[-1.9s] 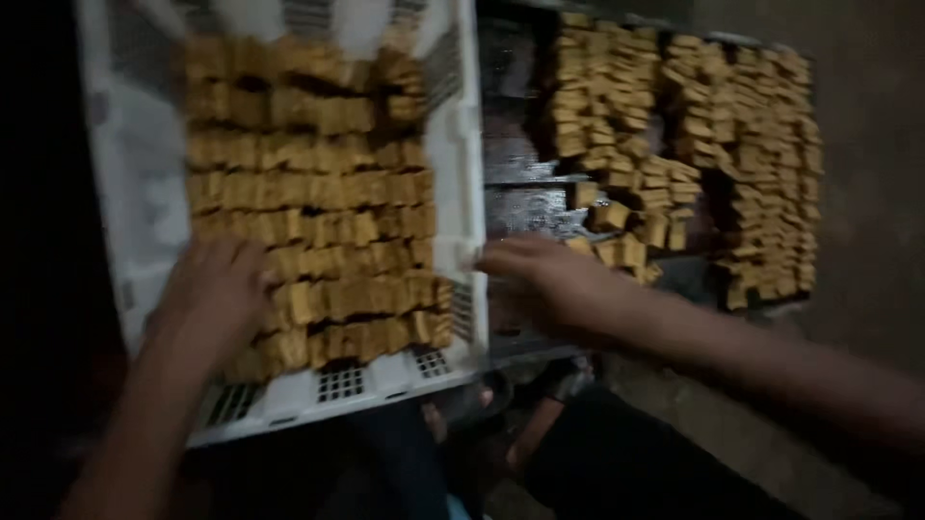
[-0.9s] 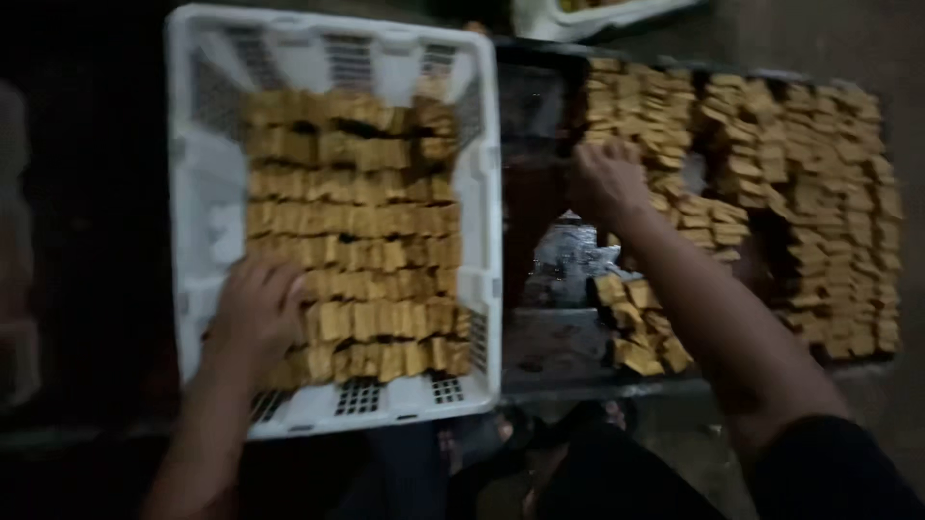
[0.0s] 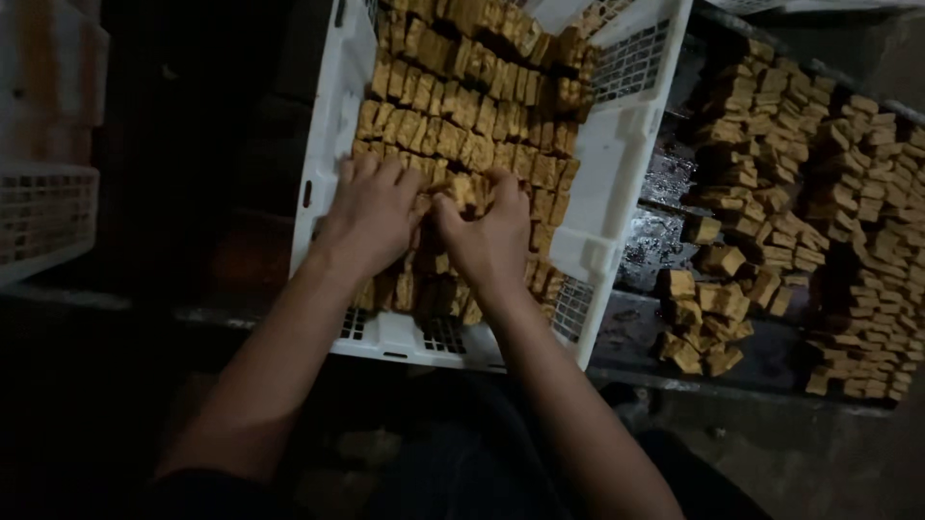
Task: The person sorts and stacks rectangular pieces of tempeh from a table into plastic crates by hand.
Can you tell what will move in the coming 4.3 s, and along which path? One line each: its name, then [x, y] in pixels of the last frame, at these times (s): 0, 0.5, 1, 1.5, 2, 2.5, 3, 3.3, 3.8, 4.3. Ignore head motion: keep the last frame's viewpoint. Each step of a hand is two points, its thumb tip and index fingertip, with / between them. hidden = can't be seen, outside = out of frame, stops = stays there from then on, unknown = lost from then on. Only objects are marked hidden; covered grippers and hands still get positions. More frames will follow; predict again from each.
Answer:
bunch of golden tempeh pieces: [460, 191] [452, 195] [448, 203] [462, 222] hidden hidden hidden hidden hidden hidden
bunch of golden tempeh pieces: hidden hidden hidden hidden [746, 101] [711, 116] [512, 207] [504, 208] [511, 216] hidden
left hand: [428, 210]/[411, 189] [430, 197]/[440, 185] [426, 211]/[458, 181] [466, 231]/[470, 221] [464, 240]/[473, 214] [465, 238]/[473, 213] [472, 242]/[469, 219] [469, 240]/[467, 217] [510, 238]/[493, 222] [520, 260]/[526, 218]
right hand: [439, 194]/[493, 170] [430, 200]/[462, 184] [456, 212]/[452, 175] [559, 247]/[558, 214] [721, 116]/[742, 88] [691, 131]/[734, 117] [490, 208]/[524, 201] [476, 225]/[543, 196] [514, 242]/[520, 193] [530, 254]/[536, 198]

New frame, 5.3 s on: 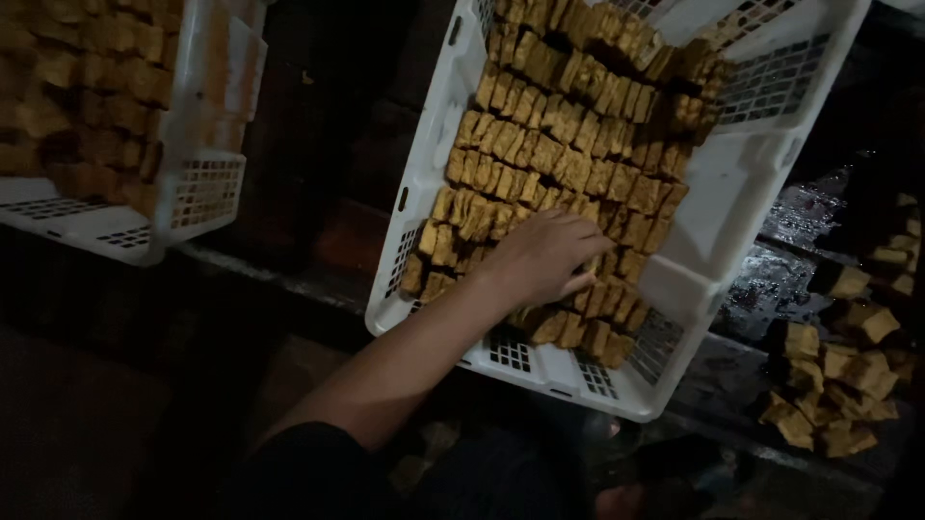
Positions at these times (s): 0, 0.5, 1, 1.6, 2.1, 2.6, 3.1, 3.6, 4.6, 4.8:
bunch of golden tempeh pieces: hidden hidden hidden [873, 247] [668, 265] [641, 251] [640, 261] [645, 265] [654, 273] [654, 273]
left hand: [598, 277]/[607, 247] [602, 277]/[609, 247] [613, 276]/[610, 250] [611, 279]/[605, 262] [616, 248]/[623, 200] [575, 268]/[628, 229] [609, 258]/[612, 263] [611, 270]/[606, 269] [678, 346]/[680, 270] [698, 301]/[695, 228]

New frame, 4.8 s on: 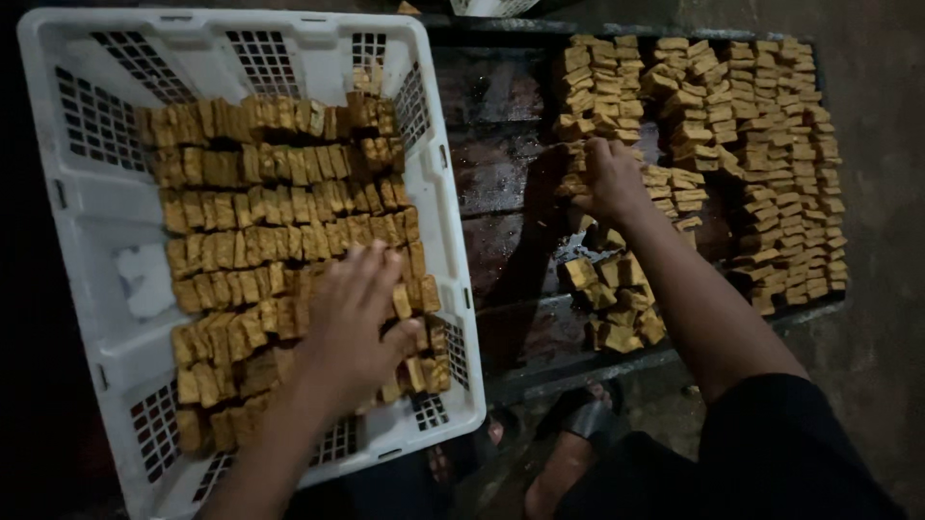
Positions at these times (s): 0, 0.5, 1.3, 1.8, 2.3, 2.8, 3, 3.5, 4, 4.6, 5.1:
bunch of golden tempeh pieces: [577, 169] [570, 160] [161, 292] [181, 278] [200, 265] hidden hidden hidden hidden hidden hidden
bunch of golden tempeh pieces: hidden hidden hidden hidden [577, 124] [577, 124] [573, 105] [562, 125] [531, 190] [514, 220] [229, 257]
left hand: [421, 315]/[396, 254] [32, 354]/[22, 305] [53, 313]/[47, 293] [196, 281]/[182, 282] [204, 320]/[217, 260] [240, 307]/[227, 284] [233, 312]/[223, 272] [236, 310]/[228, 281] [240, 309]/[234, 281] [243, 306]/[238, 271] [232, 306]/[229, 280]
right hand: [579, 196]/[589, 147] [548, 181]/[589, 154] [116, 300]/[205, 264] [225, 297]/[234, 273] [224, 298]/[227, 307] [580, 155]/[574, 109] [568, 145]/[573, 83] [564, 161]/[572, 120] [519, 212]/[532, 164] [503, 236]/[510, 203] [203, 286]/[248, 244]

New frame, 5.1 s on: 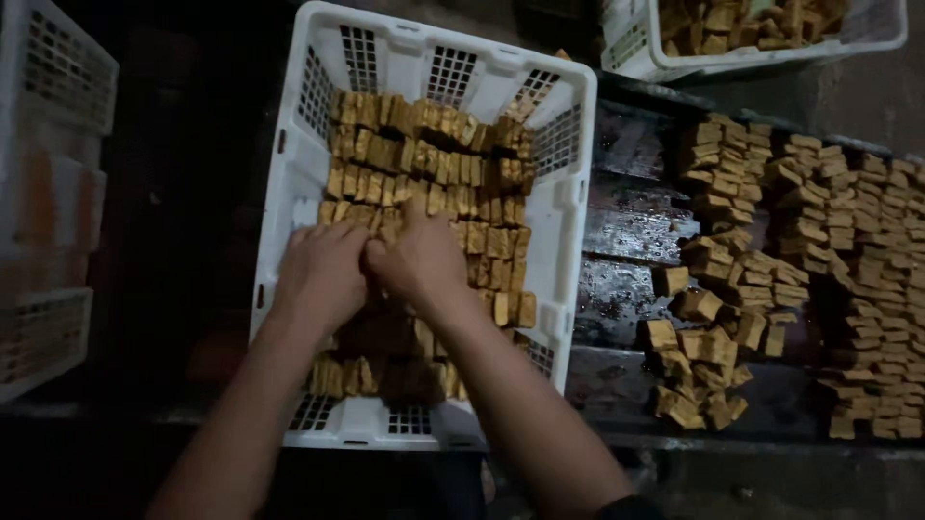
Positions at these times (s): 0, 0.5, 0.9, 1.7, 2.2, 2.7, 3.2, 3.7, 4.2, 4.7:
bunch of golden tempeh pieces: [390, 227] [399, 246] hidden hidden hidden hidden hidden hidden hidden hidden
bunch of golden tempeh pieces: hidden hidden [724, 134] [703, 142] [658, 174] [601, 236] [476, 241] [456, 243] [460, 262] [488, 265]
left hand: [364, 270]/[365, 247] [392, 248]/[390, 233] [412, 260]/[428, 225] [428, 267]/[413, 251] [430, 265]/[411, 253] [430, 254]/[427, 249] [425, 257]/[420, 251] [416, 259]/[422, 250] [438, 260]/[440, 249] [467, 267]/[468, 257]
right hand: [365, 245]/[402, 220] [419, 256]/[406, 238] [431, 273]/[421, 244] [686, 179]/[708, 129] [641, 197]/[684, 147] [580, 257]/[617, 223] [433, 247]/[483, 220] [426, 251]/[491, 240] [472, 267]/[490, 229] [505, 274]/[486, 262]

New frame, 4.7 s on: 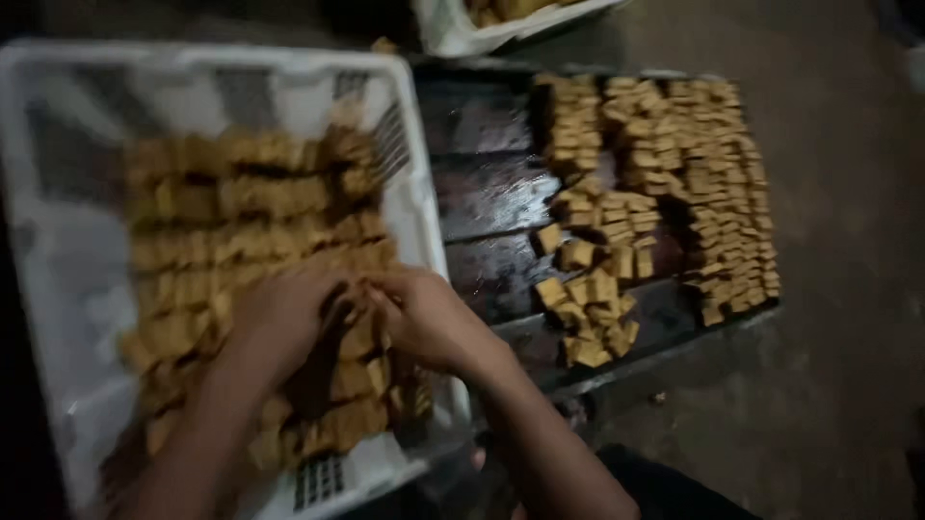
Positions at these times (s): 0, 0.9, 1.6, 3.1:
bunch of golden tempeh pieces: [564, 149] [535, 158] [364, 269] [390, 282]
left hand: [341, 295]/[342, 283] [354, 292]/[355, 277] [361, 319]/[348, 277] [376, 299]/[366, 263]
right hand: [373, 296]/[354, 287] [529, 189]/[545, 148] [333, 301]/[376, 250] [552, 202]/[559, 174]

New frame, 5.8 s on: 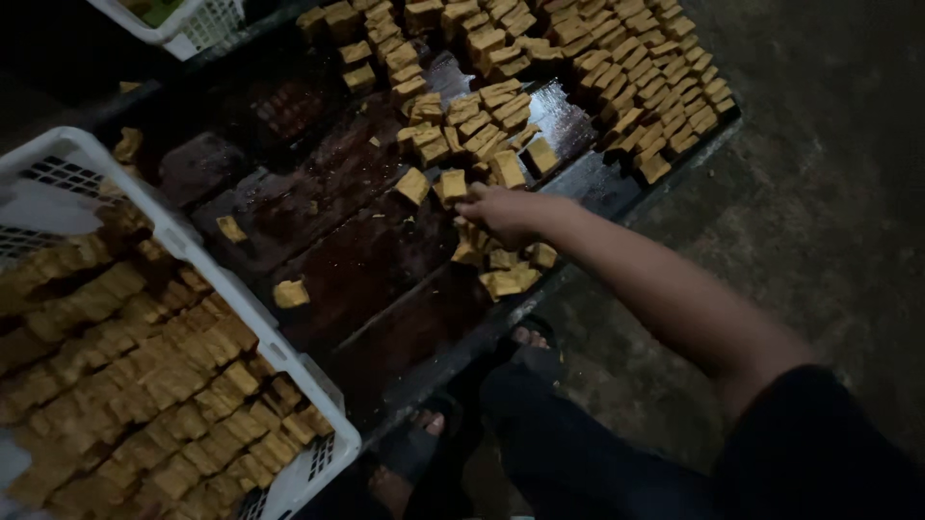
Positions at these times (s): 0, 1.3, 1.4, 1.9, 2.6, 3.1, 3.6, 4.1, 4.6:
bunch of golden tempeh pieces: [465, 220] outside outside hidden hidden hidden hidden hidden hidden
small bunch of golden tempeh pieces: [452, 185] [452, 185] [452, 185] [452, 185] [450, 186] [444, 215] [435, 229] [416, 239] [407, 201]
left hand: [182, 515]/[154, 471] outside outside outside [83, 385]/[74, 427] [85, 392]/[74, 431] [82, 386]/[78, 379] [79, 388]/[67, 369] [90, 382]/[71, 365]
right hand: [492, 243]/[459, 207] outside outside outside/[20, 424] [446, 196]/[445, 169] [438, 207]/[451, 205] [433, 222]/[434, 213] [402, 251]/[414, 233] [389, 204]/[400, 188]

